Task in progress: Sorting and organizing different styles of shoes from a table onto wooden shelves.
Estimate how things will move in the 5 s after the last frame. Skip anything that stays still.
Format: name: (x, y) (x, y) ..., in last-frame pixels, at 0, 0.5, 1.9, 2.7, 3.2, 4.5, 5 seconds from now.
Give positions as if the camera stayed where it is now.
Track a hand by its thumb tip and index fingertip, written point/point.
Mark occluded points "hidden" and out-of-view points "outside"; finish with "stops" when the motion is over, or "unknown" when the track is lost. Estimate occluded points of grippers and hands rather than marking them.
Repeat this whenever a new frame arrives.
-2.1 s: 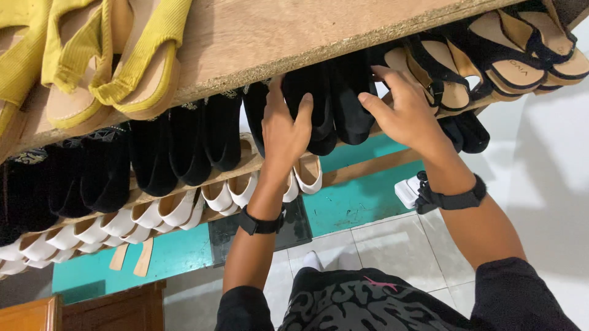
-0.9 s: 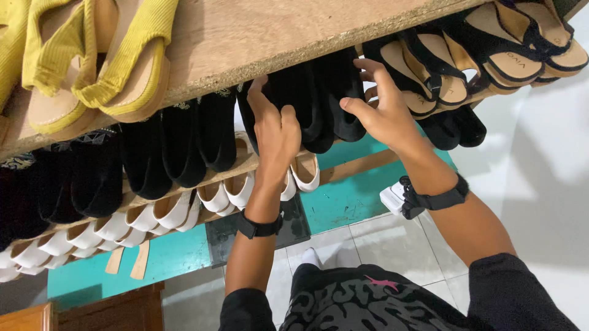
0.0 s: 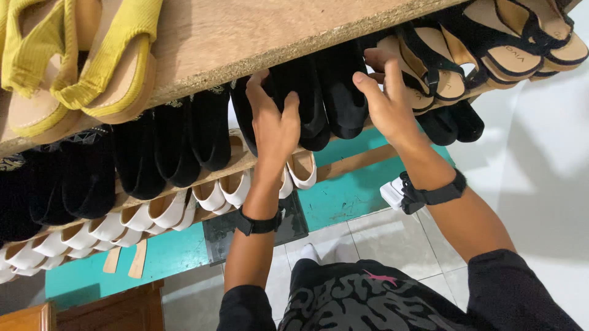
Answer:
black suede flat shoe: (299, 97) (292, 97) (273, 104) (232, 133) hidden hidden hidden
black suede flat shoe: (342, 89) (343, 89) (332, 91) (295, 115) hidden hidden hidden
left hand: (292, 94)/(263, 70) (271, 100)/(256, 74) (253, 101)/(237, 82) (216, 234)/(197, 220) outside outside outside
right hand: (358, 79)/(368, 57) (361, 79)/(370, 53) (347, 93)/(347, 67) (290, 215)/(286, 211) outside outside outside

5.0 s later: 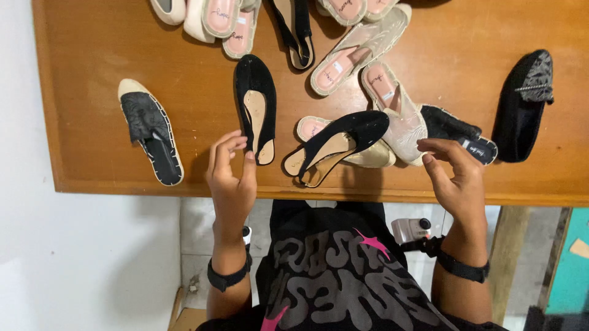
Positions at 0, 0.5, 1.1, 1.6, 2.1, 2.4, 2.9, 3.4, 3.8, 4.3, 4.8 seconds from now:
black espadrille mule with cream toe: (150, 131) (150, 131) (150, 131) (150, 131) (150, 131) (150, 131) (150, 131) (148, 127) (161, 133) (195, 124) (212, 90)
black espadrille mule with cream toe: hidden hidden hidden hidden hidden outside (258, 69) (244, 111) (252, 121) (257, 114) (178, 125)
black slingback flat with tan sole: outside outside outside outside (479, 17) (443, 58) (430, 51) (435, 48) stops
left hand: (248, 151)/(245, 141) (244, 74)/(241, 59) outside unknown
right hand: (425, 155)/(425, 142) (438, 96)/(438, 82) outside outside outside (501, 10)/(497, 8) (458, 20)/(458, 4) (290, 95)/(267, 75) (274, 96)/(258, 82) (292, 105)/(284, 92) (210, 137)/(219, 133)

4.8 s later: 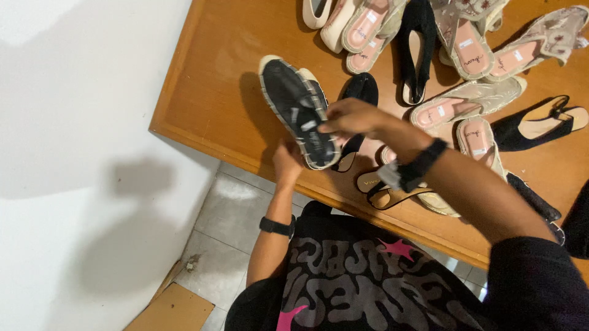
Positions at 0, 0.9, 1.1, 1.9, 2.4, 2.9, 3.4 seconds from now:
black espadrille mule with cream toe: (314, 92) (310, 114) (307, 115) (490, 148) outside outside outside
black espadrille mule with cream toe: (296, 110) (280, 128) (277, 125) (437, 141) outside outside outside
left hand: (297, 144)/(295, 142) (301, 151)/(274, 143) (293, 149)/(274, 137) (424, 194)/(412, 151) outside outside outside
right hand: (320, 130)/(325, 129) (314, 135)/(330, 121) (310, 137)/(326, 130) (491, 211)/(531, 174) outside outside outside

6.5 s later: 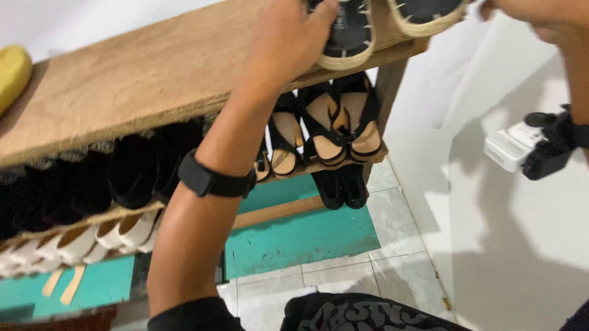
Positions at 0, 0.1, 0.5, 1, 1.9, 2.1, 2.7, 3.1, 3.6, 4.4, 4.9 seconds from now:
black espadrille mule with cream toe: (348, 28) (347, 29) (344, 41) (338, 67) hidden hidden hidden hidden hidden hidden hidden

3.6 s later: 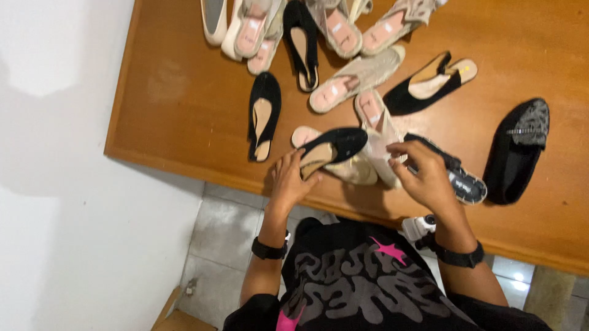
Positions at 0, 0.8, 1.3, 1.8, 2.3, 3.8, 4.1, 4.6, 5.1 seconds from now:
black slingback flat with tan sole: (327, 152) (223, 106) (232, 124) stops
white mesh mule with pink insole: (252, 24) (252, 24) (252, 24) (267, 8) (215, 13) (236, 51) (231, 46) stops
beige mesh mule with gold streaks: (268, 44) (268, 44) (268, 44) (277, 38) (237, 16) (273, 26) (338, 1) (445, 66) (477, 125)
left hand: (318, 170)/(301, 146) (227, 117)/(212, 110) (226, 58)/(215, 44) (252, 46)/(239, 30) (215, 47)/(205, 45) (230, 76)/(230, 77) (229, 65)/(222, 55) (320, 90)/(318, 76) (323, 166)/(343, 140)
right hand: (392, 160)/(391, 147) (318, 105)/(321, 94) (280, 50)/(282, 46) (265, 53)/(266, 59) (227, 44)/(226, 44) (289, 50)/(288, 51) (345, 35)/(345, 33) (437, 101)/(434, 89) (473, 156)/(470, 143)

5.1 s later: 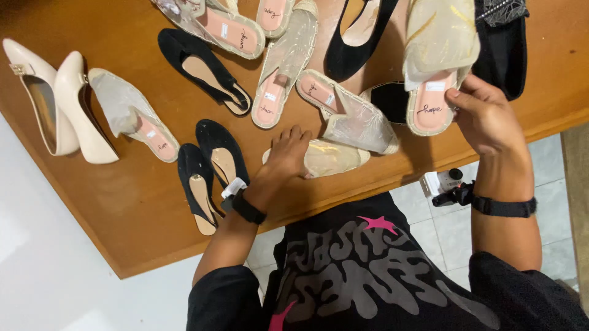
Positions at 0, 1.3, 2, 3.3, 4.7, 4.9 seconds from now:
beige mesh mule with gold streaks: (439, 55) (280, 124) (313, 163) outside outside outside
beige mesh mule with gold streaks: (319, 158) (232, 156) (262, 176) outside outside outside
left hand: (307, 175)/(308, 137) (259, 169)/(241, 157) (283, 201)/(258, 166) outside outside outside
right hand: (452, 92)/(441, 76) (312, 158)/(302, 146) (331, 196)/(322, 177) outside outside outside

